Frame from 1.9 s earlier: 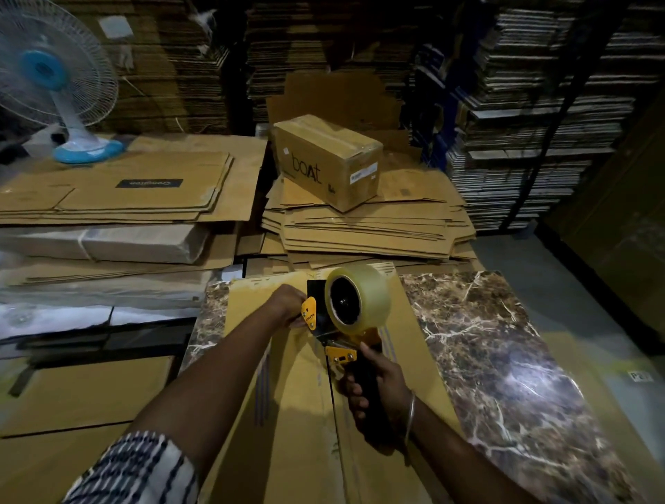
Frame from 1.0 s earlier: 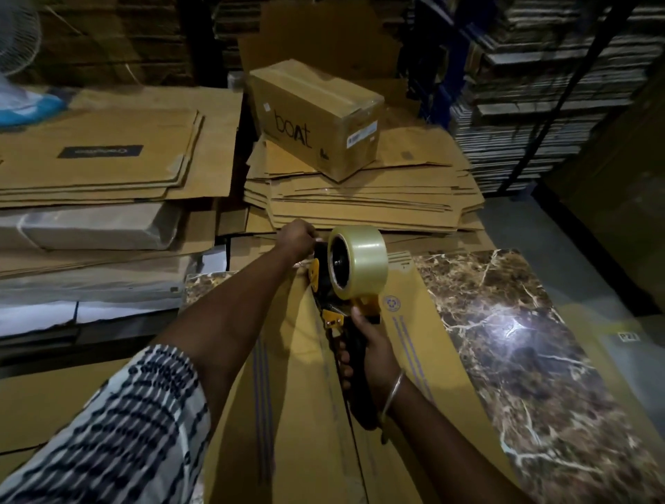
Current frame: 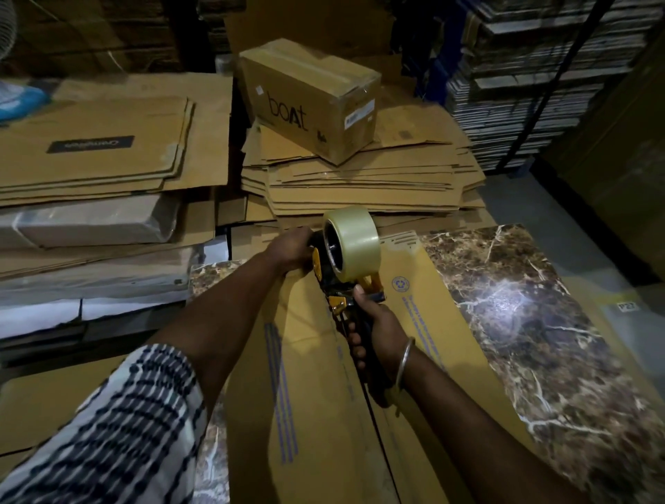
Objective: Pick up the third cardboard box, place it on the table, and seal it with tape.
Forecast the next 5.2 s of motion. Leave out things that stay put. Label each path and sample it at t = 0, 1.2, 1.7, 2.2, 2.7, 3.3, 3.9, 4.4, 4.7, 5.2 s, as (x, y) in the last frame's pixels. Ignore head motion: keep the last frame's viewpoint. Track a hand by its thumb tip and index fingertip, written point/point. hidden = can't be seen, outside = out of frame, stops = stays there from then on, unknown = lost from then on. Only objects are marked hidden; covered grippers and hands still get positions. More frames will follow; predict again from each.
yellow and black tape dispenser: (346, 279) (359, 329) (356, 313) (374, 363) (374, 350) (384, 344) (380, 336) (391, 339) (410, 370) (403, 379)
yellow-brown cardboard box with printed stripes: (353, 351) (364, 349) (351, 330) (354, 326) (353, 325) (343, 296) (343, 292) (337, 277) stops
left hand: (311, 259)/(316, 252) (338, 284)/(346, 253) (324, 268)/(335, 238) (336, 261)/(339, 232) (338, 299)/(348, 272) (338, 276)/(345, 245) (337, 301)/(344, 272) (340, 284)/(344, 254) (344, 280)/(349, 253) (356, 320)/(371, 296)
right hand: (354, 284)/(354, 330) (367, 339)/(373, 390) (367, 320)/(370, 371) (385, 375)/(393, 426) (382, 363)/(393, 411) (392, 351)/(401, 403) (388, 346)/(396, 397) (399, 347)/(402, 394) (425, 387)/(427, 441) (419, 397)/(423, 447)

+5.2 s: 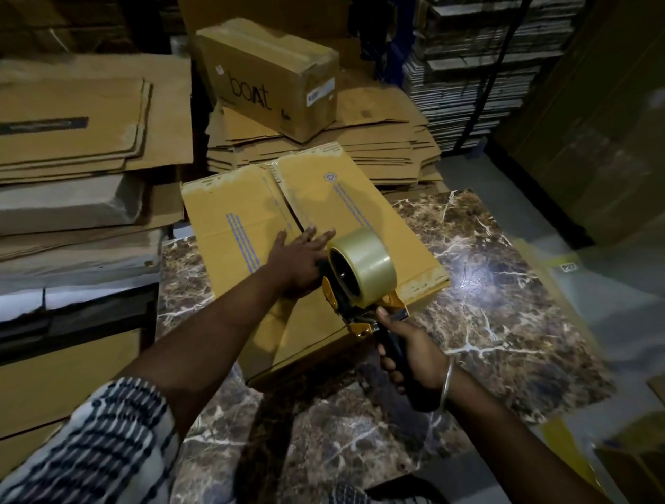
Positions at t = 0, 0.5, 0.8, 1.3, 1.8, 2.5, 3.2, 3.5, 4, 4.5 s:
yellow and black tape dispenser: (365, 299) (397, 342) (402, 342) (402, 319) (406, 331) (411, 352) (421, 377) (420, 374) (432, 371) (422, 354)
yellow-brown cardboard box with printed stripes: (310, 245) (309, 248) (313, 251) (316, 238) (320, 227) (327, 233) (331, 233) (335, 233) (330, 227) (331, 223)
left hand: (325, 270)/(338, 250) (340, 265)/(346, 240) (339, 322)/(347, 284) (339, 324)/(360, 285) (339, 302)/(361, 273) (355, 315)/(371, 272) (353, 313)/(372, 271) (367, 302)/(387, 275) (382, 301)/(388, 305) (367, 299)/(388, 302)
right hand: (378, 310)/(384, 353) (408, 367)/(415, 398) (418, 365)/(415, 399) (411, 338)/(411, 380) (411, 347)/(412, 369) (415, 376)/(418, 396) (430, 410)/(430, 415) (418, 398)/(421, 386) (458, 416)/(424, 390) (438, 381)/(414, 369)

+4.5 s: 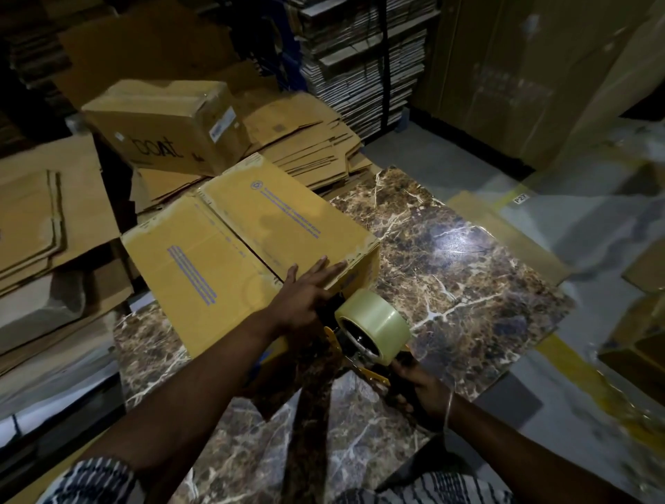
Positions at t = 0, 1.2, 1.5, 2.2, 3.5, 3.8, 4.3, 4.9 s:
yellow and black tape dispenser: (373, 345) (397, 332) (414, 323) (434, 297) (337, 283) (299, 306) (276, 311) (266, 315)
yellow-brown cardboard box with printed stripes: (253, 253) (253, 253) (253, 253) (252, 255) (297, 278) (298, 282) (301, 272) (300, 265)
left hand: (313, 310)/(336, 305) (331, 312)/(331, 315) (332, 308)/(325, 309) (335, 293)/(360, 258) (293, 379)/(318, 355) (281, 425)/(288, 368) (281, 371)/(229, 368) (223, 383)/(207, 376)
right hand: (387, 368)/(376, 361) (405, 353)/(395, 354) (426, 342)/(409, 356) (449, 312)/(431, 348) (352, 291)/(351, 337) (312, 319)/(318, 362) (287, 318)/(300, 360) (288, 321)/(302, 361)

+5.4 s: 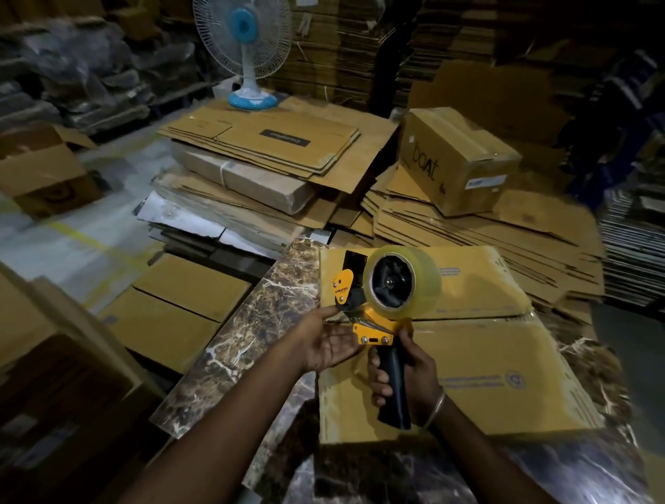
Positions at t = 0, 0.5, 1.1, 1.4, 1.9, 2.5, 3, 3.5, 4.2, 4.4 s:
yellow and black tape dispenser: (387, 313) (392, 300) (398, 298) (394, 301) (385, 308) (363, 308) (353, 295) (334, 278) (324, 270) (322, 268)
left hand: (341, 310)/(352, 333) (357, 312)/(379, 337) (358, 311)/(363, 318) (347, 311)/(354, 317) (332, 306)/(332, 312) (325, 274)/(326, 283) (324, 250)/(327, 252) (321, 244)/(323, 250) (321, 241)/(319, 244) (322, 247)/(321, 255)
right hand: (394, 331)/(372, 366) (401, 316)/(375, 351) (407, 313)/(381, 349) (405, 318)/(382, 354) (398, 326)/(376, 361) (373, 321)/(360, 361) (359, 306)/(346, 343) (337, 286)/(331, 322) (329, 277)/(321, 315) (326, 274)/(320, 313)

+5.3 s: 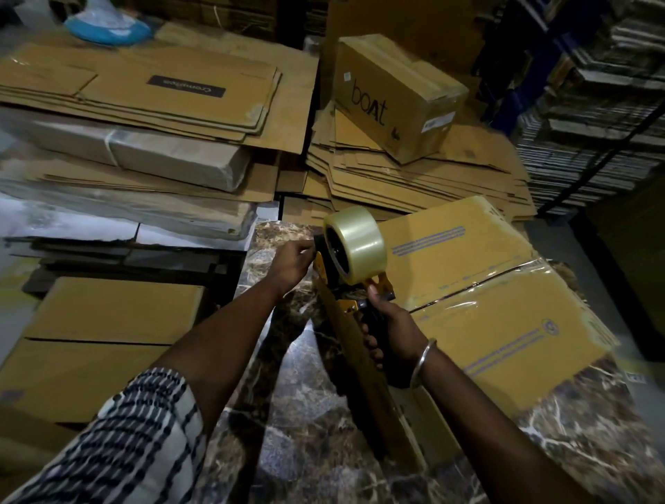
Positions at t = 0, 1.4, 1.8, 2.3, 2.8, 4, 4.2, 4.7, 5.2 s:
yellow and black tape dispenser: (352, 279) (395, 287) (438, 343) (442, 348) (438, 321) (452, 348) (458, 363) (465, 368) (474, 383)
yellow-brown cardboard box with printed stripes: (444, 304) (457, 282) (465, 278) (464, 278) (463, 265) stops
left hand: (322, 244)/(324, 256) (348, 256)/(362, 244) (358, 252)/(371, 237) (386, 303)/(392, 299) (373, 282)/(388, 277) (392, 300)/(402, 297) (397, 301)/(401, 296) (394, 323)/(408, 320) (402, 318)/(422, 321)
right hand: (366, 286)/(370, 332) (408, 297)/(413, 345) (450, 359)/(450, 396) (460, 365)/(454, 406) (453, 329)/(452, 378) (471, 364)/(468, 404) (482, 384)/(478, 431) (482, 385)/(480, 439) (497, 402)/(500, 456)

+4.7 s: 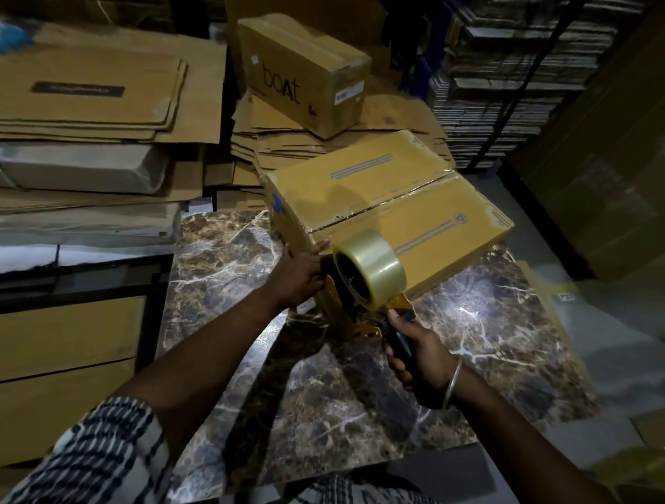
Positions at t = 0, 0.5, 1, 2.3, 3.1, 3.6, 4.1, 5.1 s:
yellow and black tape dispenser: (370, 300) (378, 310) (381, 315) (394, 338) (405, 360) (408, 353) (410, 345) (457, 334)
yellow-brown cardboard box with printed stripes: (382, 216) (381, 216) (382, 214) (382, 202) (388, 203) (393, 202) (395, 201) (399, 202)
left hand: (320, 281)/(332, 276) (324, 275)/(340, 272) (338, 287)/(350, 273) (346, 265)/(355, 251) (360, 287)/(370, 272) (380, 295)/(390, 292) (383, 296)/(385, 301) (379, 293)/(377, 291)
right hand: (384, 310)/(390, 357) (397, 320)/(406, 365) (397, 330)/(400, 360) (405, 363)/(398, 359) (408, 382)/(399, 378) unknown

